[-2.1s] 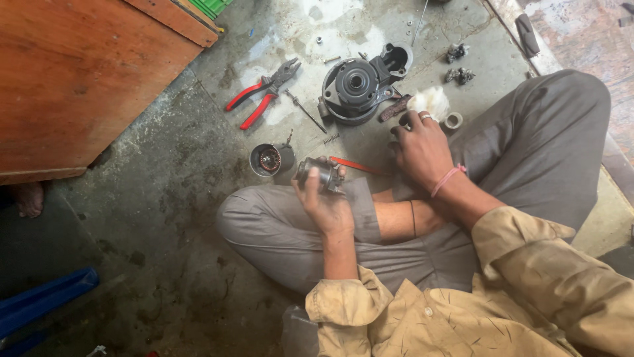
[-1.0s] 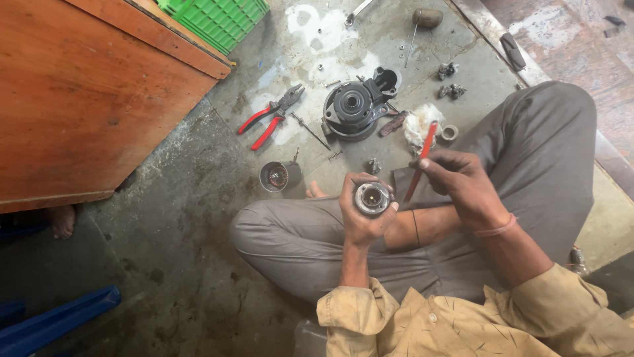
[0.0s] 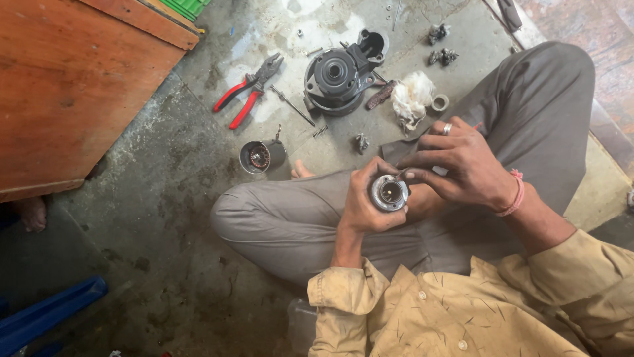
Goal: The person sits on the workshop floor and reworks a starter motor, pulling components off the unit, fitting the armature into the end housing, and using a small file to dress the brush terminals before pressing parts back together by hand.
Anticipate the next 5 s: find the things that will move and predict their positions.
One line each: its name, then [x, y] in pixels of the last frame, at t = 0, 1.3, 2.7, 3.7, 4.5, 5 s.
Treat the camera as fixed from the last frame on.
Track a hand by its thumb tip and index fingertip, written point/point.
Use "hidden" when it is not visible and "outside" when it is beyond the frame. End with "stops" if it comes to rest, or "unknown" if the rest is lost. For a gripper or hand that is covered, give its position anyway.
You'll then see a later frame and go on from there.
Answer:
cylindrical starter solenoid: [389, 191] [387, 203] [382, 212] [383, 199] [377, 204] [374, 203]
red hacksaw blade: [441, 151] [422, 162] [419, 171] [443, 155] [431, 164] [430, 165]
left hand: [406, 207]/[394, 179] [400, 222]/[385, 178] [390, 234]/[389, 183] [405, 228]/[382, 180] [396, 223]/[374, 185] [394, 220]/[371, 184]
right hand: [411, 179]/[409, 164] [402, 185]/[403, 177] [403, 196]/[392, 188] [410, 183]/[403, 171] [396, 192]/[388, 183] [395, 190]/[388, 183]

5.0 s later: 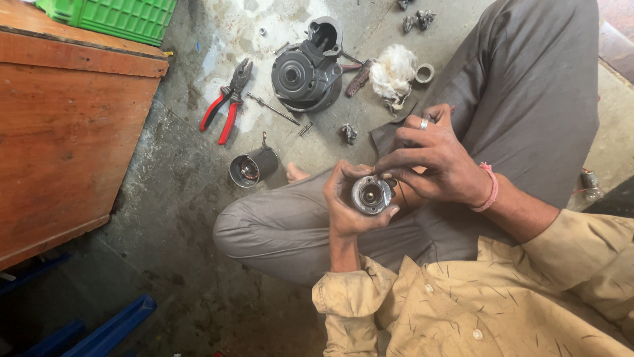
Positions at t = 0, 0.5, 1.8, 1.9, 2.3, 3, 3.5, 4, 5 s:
cylindrical starter solenoid: [371, 194] [373, 195] [362, 180] [359, 180] [352, 176] [350, 172] [348, 172] [350, 169] [353, 167]
left hand: [393, 209]/[365, 175] [395, 211]/[369, 175] [387, 176]/[346, 162] [385, 174]/[344, 162] [384, 173]/[339, 159] [378, 169]/[337, 156] [377, 168]/[336, 157] [378, 166]/[338, 156] [382, 163]/[341, 152]
right hand: [390, 178]/[380, 173] [389, 179]/[379, 171] [382, 176]/[377, 166] [382, 181]/[376, 170] [378, 180]/[373, 173] [371, 173]/[367, 167] [371, 175]/[368, 168] [371, 175]/[369, 166] [373, 168]/[373, 160]

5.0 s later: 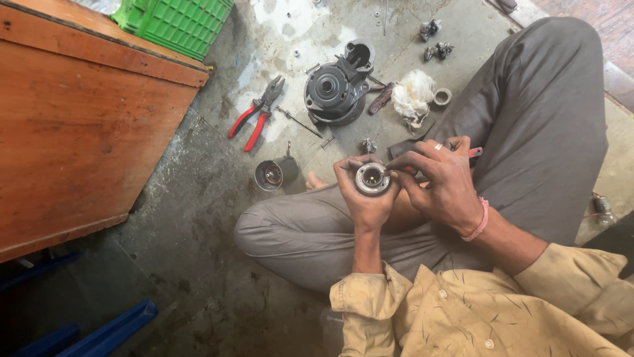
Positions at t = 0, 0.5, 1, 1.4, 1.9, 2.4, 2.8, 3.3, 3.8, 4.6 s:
cylindrical starter solenoid: [372, 178] [373, 176] [376, 180] [380, 182] [385, 187] [383, 186] [372, 171] [371, 169] [369, 176] [366, 178]
red hacksaw blade: [434, 165] [436, 167] [437, 155] [440, 157] [440, 150] [440, 149] [450, 149] [429, 152] [401, 160] [409, 171]
left hand: [400, 176]/[362, 163] [400, 174]/[361, 161] [402, 177]/[367, 161] [406, 183]/[374, 165] [410, 192]/[378, 169] [408, 190]/[375, 168] [399, 170]/[363, 156] [362, 162]/[372, 145] [337, 162]/[361, 151] [347, 164]/[358, 153]
right hand: [392, 179]/[393, 171] [394, 178]/[396, 171] [392, 173]/[394, 164] [399, 177]/[396, 168] [401, 176]/[399, 167] [402, 178]/[401, 169] [415, 157]/[415, 146] [409, 155]/[405, 145] [384, 158]/[378, 146] [379, 174]/[373, 163]

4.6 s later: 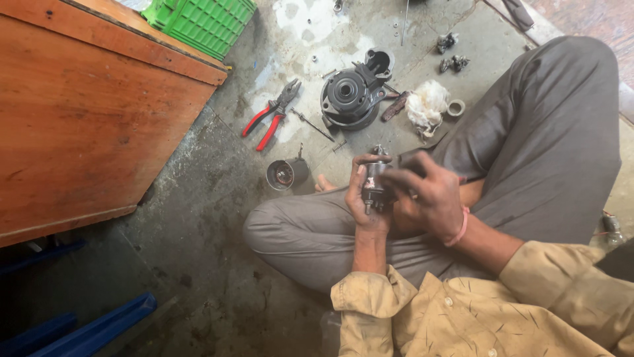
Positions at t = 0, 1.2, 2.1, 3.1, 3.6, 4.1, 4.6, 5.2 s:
red hacksaw blade: [421, 178] [418, 178] [426, 165] [430, 163] [422, 178] [419, 172] [421, 183] [421, 173]
left hand: [358, 168]/[370, 158] [356, 166]/[372, 157] [360, 164]/[366, 156] [371, 169]/[372, 153] [363, 173]/[367, 157] [362, 173]/[367, 159] [358, 176]/[365, 161] [357, 178]/[365, 161]
right hand: [391, 179]/[385, 168] [392, 182]/[385, 169] [395, 177]/[387, 165] [403, 175]/[394, 160] [397, 186]/[386, 174] [398, 182]/[390, 169] [400, 188]/[386, 175] [401, 175]/[395, 160]

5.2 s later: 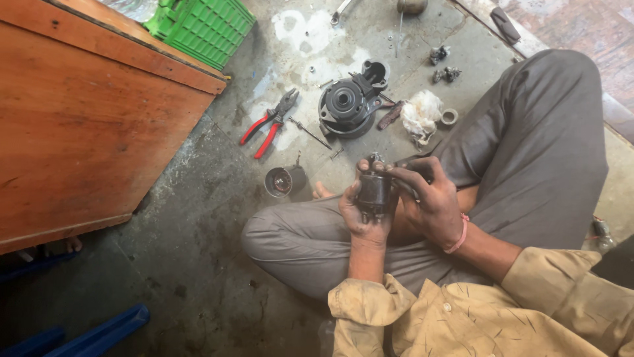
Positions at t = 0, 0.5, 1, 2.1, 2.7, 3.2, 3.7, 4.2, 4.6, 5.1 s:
cylindrical starter solenoid: [373, 192] [378, 184] [393, 178] [366, 193] [367, 192] [364, 192] [365, 192] [367, 191] [370, 192] [374, 189]
red hacksaw blade: [418, 179] [418, 176] [432, 177] [421, 193] stops
left hand: [356, 185]/[363, 169] [340, 186]/[374, 157] [354, 194]/[376, 163] [357, 185]/[360, 174] [360, 188]/[360, 176] [357, 185]/[358, 174] [357, 184]/[359, 175] [358, 181]/[361, 176] [360, 177]/[366, 174] [366, 173]/[370, 171]
right hand: [398, 182]/[393, 167] [398, 178]/[400, 163] [400, 169]/[399, 162] [393, 192]/[386, 179] [394, 192]/[384, 179] [393, 200]/[383, 188] [392, 201]/[383, 188] [392, 201]/[383, 187] [394, 204]/[382, 190] [398, 202]/[384, 192]

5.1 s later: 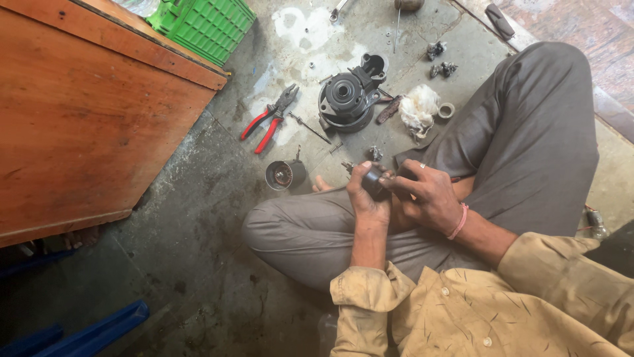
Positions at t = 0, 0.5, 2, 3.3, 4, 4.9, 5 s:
cylindrical starter solenoid: [372, 181] [372, 180] [371, 178] [369, 175] [374, 175] [383, 172] [382, 171]
red hacksaw blade: [418, 181] [419, 179] [417, 178] [418, 178] [416, 177] [416, 164] [417, 161]
left hand: [365, 165]/[369, 165] [362, 162]/[367, 160] [363, 160]/[365, 159] [352, 157]/[365, 157] [358, 156]/[368, 156] [353, 151]/[373, 150] [357, 150]/[374, 149]
right hand: [396, 193]/[383, 182] [395, 183]/[387, 170] [394, 192]/[380, 181] [393, 183]/[383, 168] [401, 183]/[383, 167] [401, 167]/[383, 156] [400, 168]/[384, 155]

